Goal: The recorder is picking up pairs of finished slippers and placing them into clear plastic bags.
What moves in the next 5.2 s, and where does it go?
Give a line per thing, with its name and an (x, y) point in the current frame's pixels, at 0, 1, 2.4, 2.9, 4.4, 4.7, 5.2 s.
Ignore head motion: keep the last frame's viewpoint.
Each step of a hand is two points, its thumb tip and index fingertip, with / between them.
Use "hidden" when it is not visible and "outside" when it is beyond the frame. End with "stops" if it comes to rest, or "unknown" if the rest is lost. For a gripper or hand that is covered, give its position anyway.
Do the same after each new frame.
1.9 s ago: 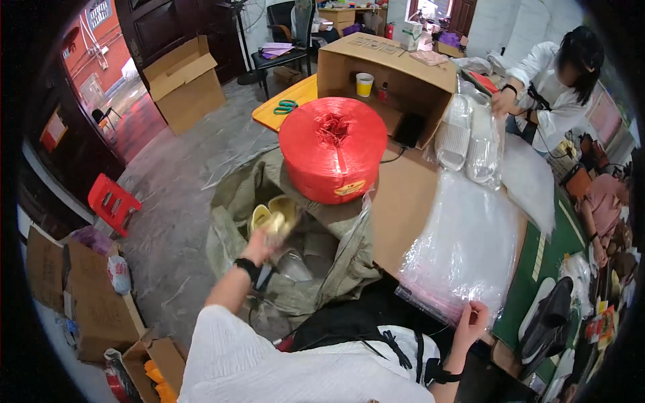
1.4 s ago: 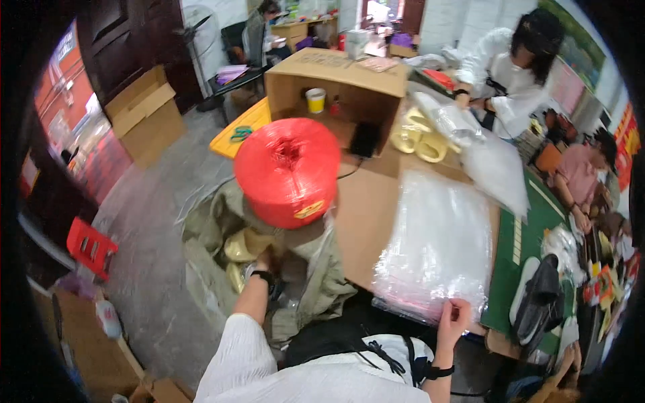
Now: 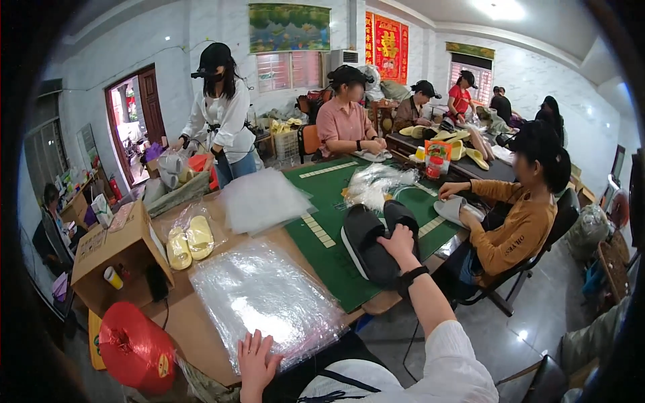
pair of black slippers: (380, 240) (291, 306) (334, 311) (372, 297) (330, 352) (315, 340) (271, 307)
left hand: (281, 356)/(269, 340) (285, 356)/(273, 339) (282, 357)/(268, 339) (290, 355)/(286, 340) (276, 335)/(276, 325) (298, 341)/(299, 328) (308, 347)/(312, 332)
right hand: (379, 240)/(399, 229) (291, 306)/(294, 295) (351, 318)/(353, 310) (386, 303)/(386, 293) (350, 357)/(356, 349) (328, 342)/(335, 336) (284, 315)/(292, 312)

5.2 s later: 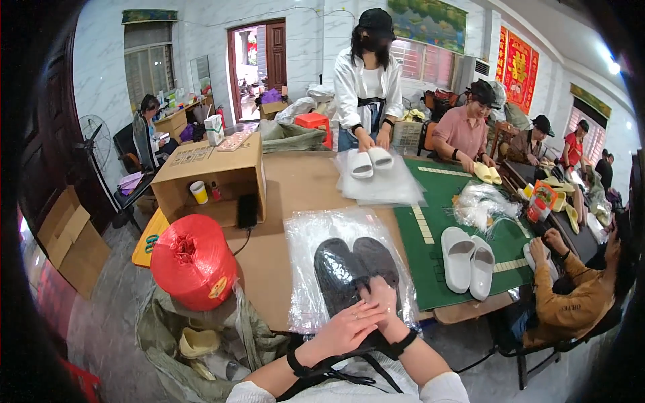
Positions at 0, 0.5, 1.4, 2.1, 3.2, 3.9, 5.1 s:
pair of black slippers: (356, 277) (351, 269) (353, 271) (353, 271) (361, 262) (340, 267) hidden
left hand: (374, 327)/(385, 314) (332, 320)/(339, 300) (308, 335)/(316, 332) (307, 298)/(306, 304) (341, 303)/(336, 287) (324, 335)/(322, 315) (224, 325)/(229, 323)
right hand: (360, 289)/(369, 289) (349, 279)/(358, 263) (408, 323)/(404, 319) (395, 302)/(396, 294) (379, 305)/(411, 279) (352, 335)/(360, 310) (374, 299)/(381, 285)

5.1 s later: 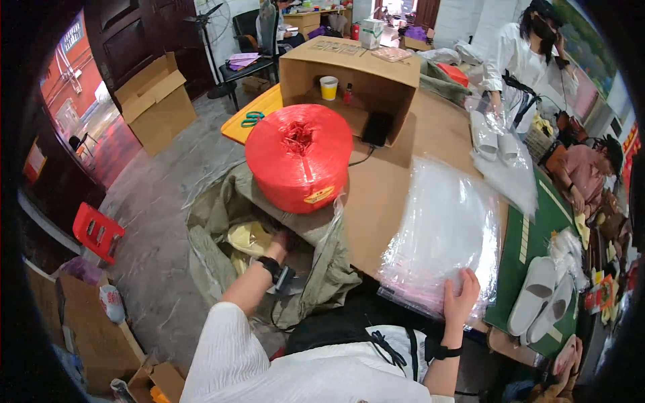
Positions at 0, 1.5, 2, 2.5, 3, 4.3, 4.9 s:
pair of white slippers: (539, 294) (548, 317) (546, 316) (479, 276) (473, 272) (503, 342) (487, 337)
clear plastic bag: (443, 234) (443, 234) (443, 234) (443, 234) (443, 234) (453, 247) (449, 246)
left hand: (314, 230)/(320, 231) (432, 290)/(443, 272) (431, 292)/(443, 274) (433, 292)/(443, 272) (433, 292)/(442, 271) (423, 307)/(439, 290) (433, 271)/(436, 271)
right hand: (462, 293)/(476, 285) (539, 312)/(558, 317) (552, 319)/(558, 317) (491, 280)/(497, 274) (473, 272)/(481, 273) (504, 348)/(509, 345) (482, 348)/(495, 342)

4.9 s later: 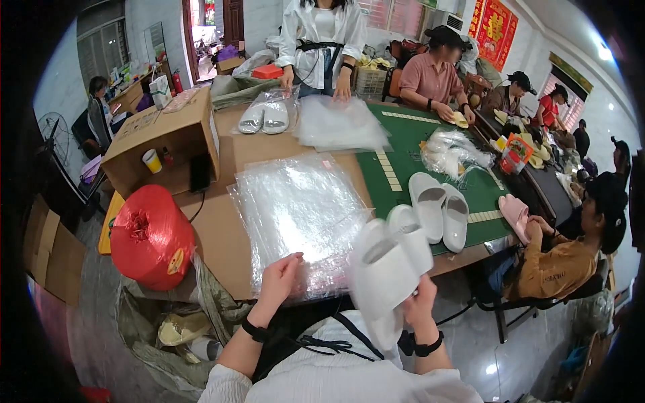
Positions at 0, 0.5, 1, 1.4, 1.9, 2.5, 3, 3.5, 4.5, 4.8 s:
pair of white slippers: (391, 272) (362, 294) (330, 259) (317, 228) (318, 231) (319, 229) (317, 226) (318, 242) (177, 265) (137, 350)
clear plastic bag: (305, 224) (307, 223) (319, 229) (320, 226) (315, 235) (323, 225) (317, 225) (317, 236) (155, 277) (131, 351)
left hand: (295, 261)/(300, 257) (314, 280)/(326, 262) (329, 293)/(350, 281) (303, 305)/(320, 296) (281, 295)/(286, 308) (268, 286)/(273, 283) (284, 292)/(281, 284) (278, 285)/(279, 289) (227, 319)/(217, 307) (179, 362)/(171, 359)
right hand: (396, 284)/(404, 268) (364, 295)/(375, 292) (339, 268)/(346, 263) (315, 238)/(324, 227) (408, 277)/(405, 287) (398, 252)/(393, 253) (387, 262)/(390, 256) (363, 267)/(346, 266) (332, 297)/(332, 273) (357, 258)/(356, 251)

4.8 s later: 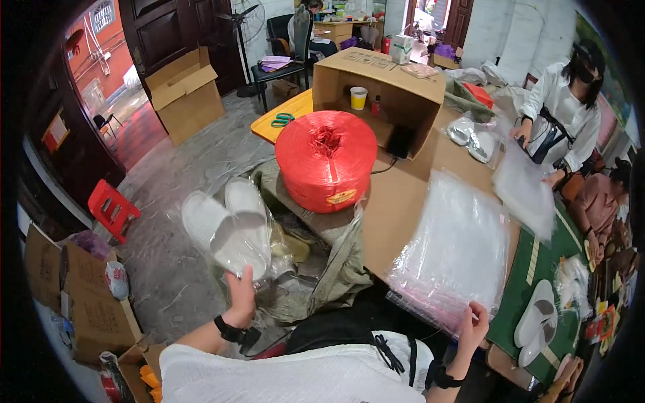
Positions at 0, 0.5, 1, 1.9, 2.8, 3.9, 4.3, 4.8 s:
pair of white slippers: (230, 230) (282, 240) (297, 262) stops
pair of white slippers: (536, 322) (536, 322) (536, 322) (524, 314) (496, 347) (440, 349) (451, 337) (465, 263)
clear plastic bag: (230, 230) (282, 240) (297, 262) stops
clear plastic bag: (453, 250) (453, 250) (453, 250) (453, 250) (460, 255) (460, 257) (467, 261) (467, 260)
left hand: (251, 265)/(243, 255) (302, 258)/(305, 260) (304, 282)/(299, 278) (419, 297)/(435, 282) (428, 296)/(432, 289) (441, 286)/(441, 286) (447, 313)/(459, 311) (442, 315)/(454, 316)
right hand: (466, 310)/(470, 304) (464, 309)/(467, 308) (451, 308)/(455, 305) (531, 307)/(545, 308) (496, 353)/(502, 344) (441, 367)/(451, 356) (448, 341)/(454, 343) (455, 272)/(461, 274)

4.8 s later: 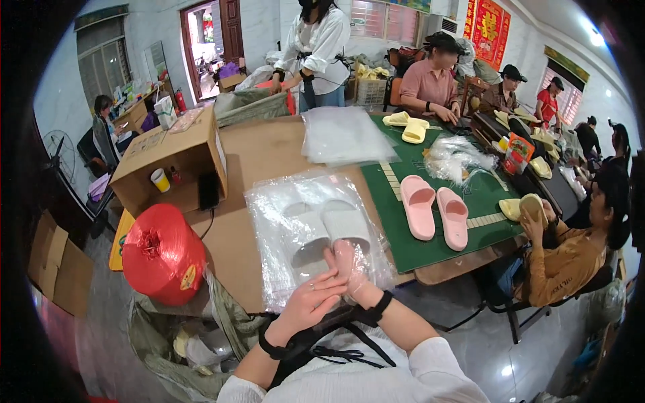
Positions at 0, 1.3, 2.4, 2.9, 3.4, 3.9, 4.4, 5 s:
pair of white slippers: (328, 240) (327, 248) (327, 248) (328, 245) (328, 243) (332, 240) (356, 242) (143, 337)
clear plastic bag: (319, 240) (323, 249) (321, 240) (323, 240) (325, 238) (330, 237) (354, 242) (142, 335)
left hand: (337, 297)/(348, 289) (282, 318)/(282, 294) (287, 282)/(287, 291) (296, 282)/(281, 268) (302, 275)/(292, 266) (330, 278)/(310, 264) (335, 300)/(323, 274) (185, 369)/(170, 363)
right hand: (326, 252)/(334, 248) (410, 286)/(407, 277) (377, 268)/(382, 263) (350, 276)/(355, 272) (352, 276)/(357, 273) (352, 276)/(357, 271) (373, 281)/(381, 264) (349, 285)/(350, 276)

